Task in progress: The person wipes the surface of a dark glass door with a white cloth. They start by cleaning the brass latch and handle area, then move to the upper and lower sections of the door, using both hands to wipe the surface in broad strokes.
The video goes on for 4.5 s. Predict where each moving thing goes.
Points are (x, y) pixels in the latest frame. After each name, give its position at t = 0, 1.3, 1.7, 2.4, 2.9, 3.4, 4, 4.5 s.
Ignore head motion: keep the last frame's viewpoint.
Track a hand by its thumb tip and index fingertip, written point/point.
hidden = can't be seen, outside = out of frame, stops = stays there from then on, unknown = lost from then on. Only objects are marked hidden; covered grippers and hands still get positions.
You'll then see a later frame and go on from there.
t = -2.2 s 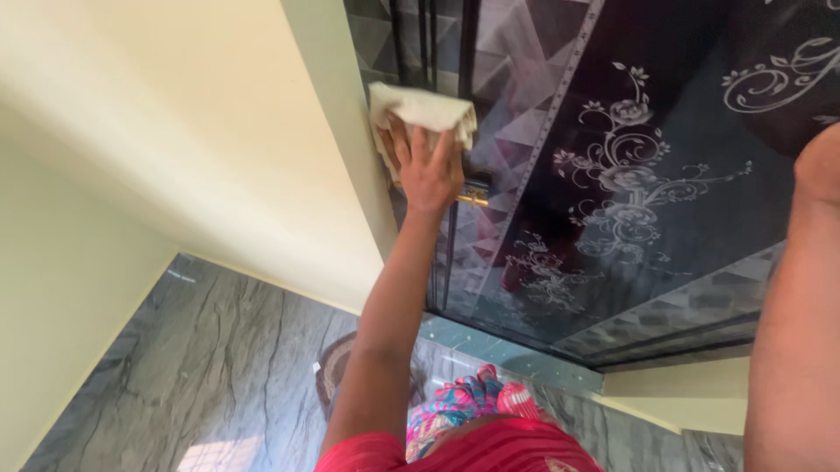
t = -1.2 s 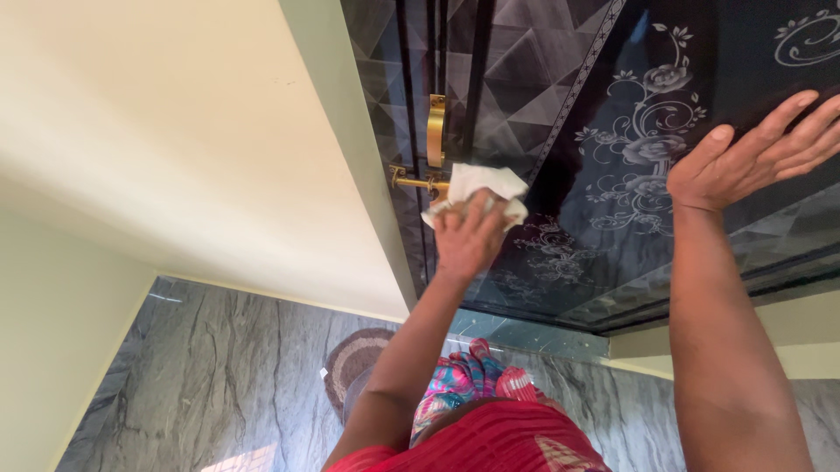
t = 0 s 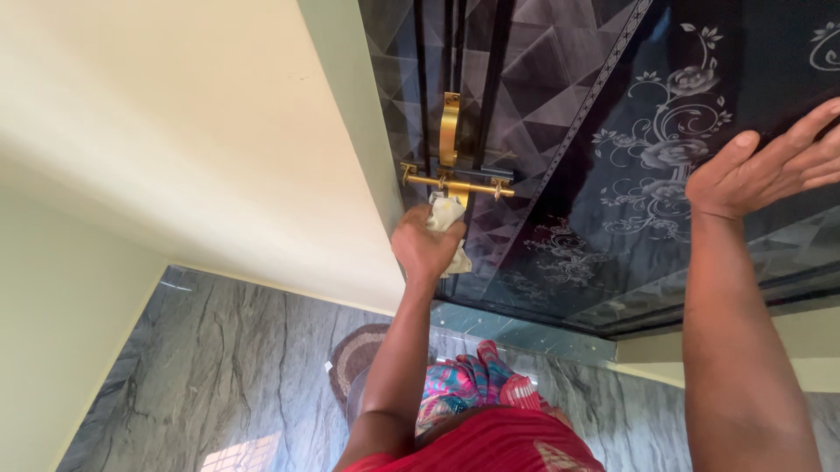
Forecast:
white cloth: (449, 231) (438, 251) (442, 245) (448, 254) (451, 261) (444, 303) (506, 308) outside
brass latch hasp: (458, 197) (457, 210) (459, 211) (467, 237) (472, 239) (461, 212) (487, 225) (487, 225)
left hand: (456, 221)/(434, 207) (439, 219)/(430, 208) (440, 197)/(452, 197) (448, 214)/(449, 198) (450, 227)/(452, 209) (424, 274)/(429, 266) (487, 293)/(514, 277) (596, 142)/(634, 93)
right hand: (753, 134)/(834, 102) (470, 188)/(451, 191) (479, 183)/(457, 190) (470, 213)/(455, 221) (471, 219)/(458, 228) (455, 224)/(459, 226) (525, 293)/(516, 276) outside

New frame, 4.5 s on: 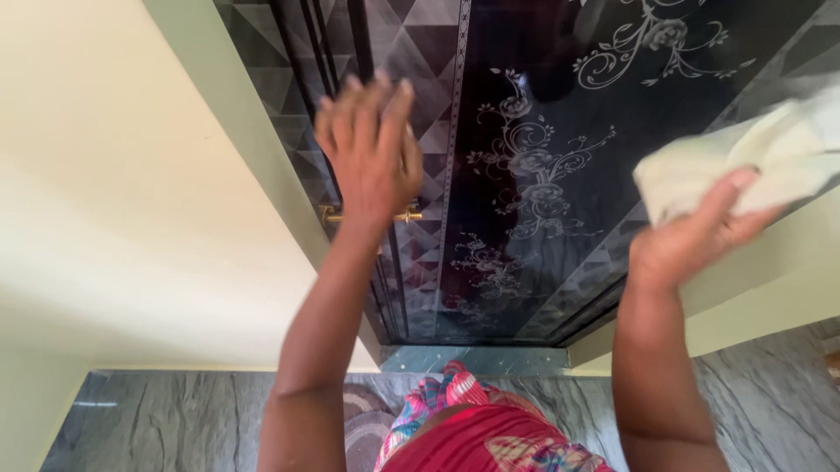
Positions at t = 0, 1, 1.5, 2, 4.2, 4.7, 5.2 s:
white cloth: (735, 164) outside hidden hidden hidden outside outside
left hand: (400, 130)/(402, 90) (396, 92)/(379, 48) (404, 93)/(369, 44) (409, 97)/(378, 49) (589, 117)/(568, 77) (584, 115)/(558, 78) (591, 115)/(566, 78)
right hand: (709, 168)/(745, 137) outside unknown

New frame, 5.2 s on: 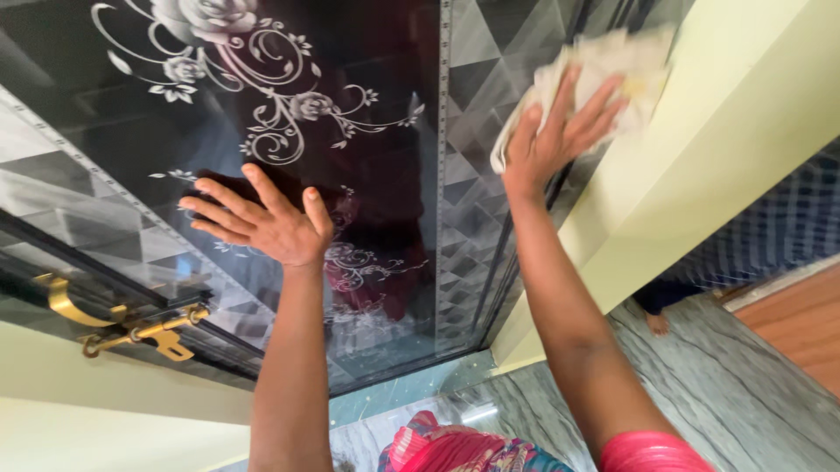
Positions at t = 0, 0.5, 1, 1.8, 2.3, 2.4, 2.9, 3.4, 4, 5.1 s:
white cloth: (591, 94) (384, 179) (538, 30) (522, 211) (293, 133) (322, 62) outside (270, 16) outside hidden
left hand: (304, 187)/(243, 165) (305, 193)/(243, 167) (297, 193)/(233, 170) (295, 196)/(229, 174) (301, 202)/(238, 180) (300, 201)/(238, 181) (294, 203)/(250, 180) (74, 187)/outside (48, 222)/outside (164, 171)/(47, 157)
right hand: (537, 110)/(570, 74) (362, 215)/(338, 188) outside (497, 210)/(526, 194) (300, 189)/(263, 157) (333, 134)/(292, 90) outside unknown

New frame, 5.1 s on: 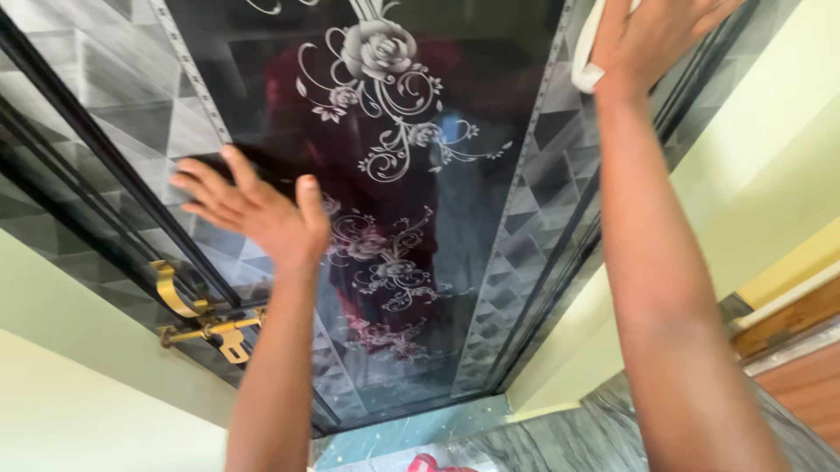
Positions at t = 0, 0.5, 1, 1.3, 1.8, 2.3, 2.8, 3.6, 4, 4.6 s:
white cloth: hidden (479, 222) (465, 284) (628, 74) (673, 142) (556, 274) (327, 139) (238, 24) (284, 183) (315, 291)
left hand: (298, 175)/(218, 151) (379, 182)/(304, 171) (377, 185)/(308, 173) (377, 186)/(307, 174) (375, 189)/(305, 177) (365, 189)/(293, 183) (310, 216)/(284, 187) (378, 35)/outside unknown

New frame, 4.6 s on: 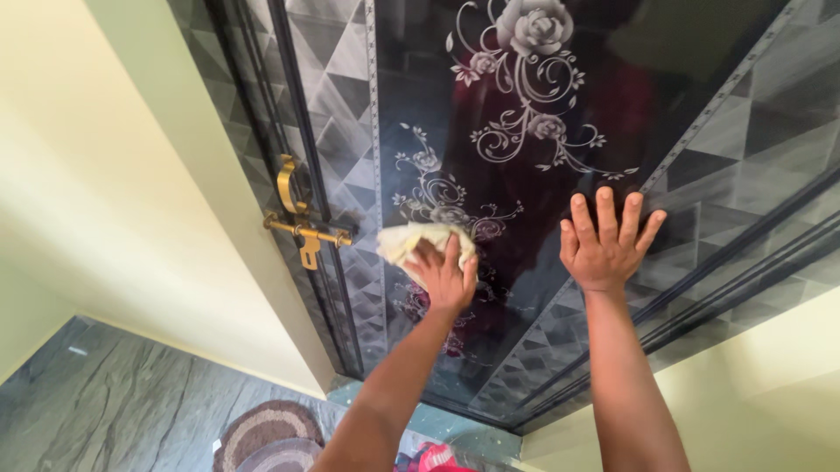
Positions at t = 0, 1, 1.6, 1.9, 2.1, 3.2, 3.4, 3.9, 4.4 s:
white cloth: (423, 250) (256, 87) (452, 191) (556, 55) (572, 100) (340, 111) (289, 82) (254, 145) (244, 172)
left hand: (473, 257)/(454, 233) (314, 75)/(267, 34) (507, 210)/(499, 172) (623, 105)/(635, 43) (628, 163)/(655, 112) (398, 132)/(391, 91) (297, 76)/(281, 35) (271, 184)/(272, 145) (264, 209)/(253, 178)
right hand: (566, 219)/(576, 191) (567, 230)/(576, 201) (569, 225)/(579, 196) (568, 227)/(590, 203) (573, 237)/(604, 211) (589, 233)/(612, 211) (592, 234)/(616, 214) (608, 246)/(639, 218) (542, 245)/(593, 234)

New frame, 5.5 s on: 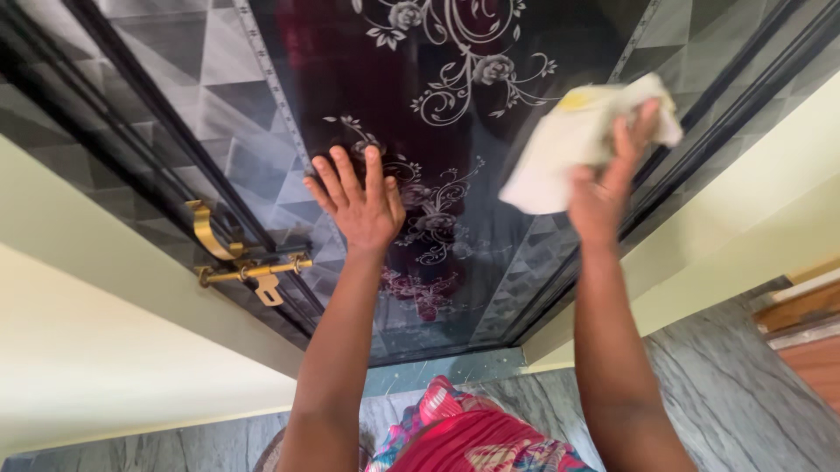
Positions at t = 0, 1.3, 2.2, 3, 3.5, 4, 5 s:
white cloth: (584, 142) (732, 86) (541, 282) (472, 267) (527, 176) (668, 81) (629, 170)
left hand: (387, 175)/(369, 147) (399, 181)/(374, 147) (463, 197)/(452, 167) (455, 200)/(442, 169) stops
right hand: (578, 172)/(620, 123) (665, 98)/(692, 59) (524, 270)/(559, 273) (443, 286)/(439, 268) (498, 204)/(501, 187) (585, 86)/(628, 52) (575, 186)/(612, 165)

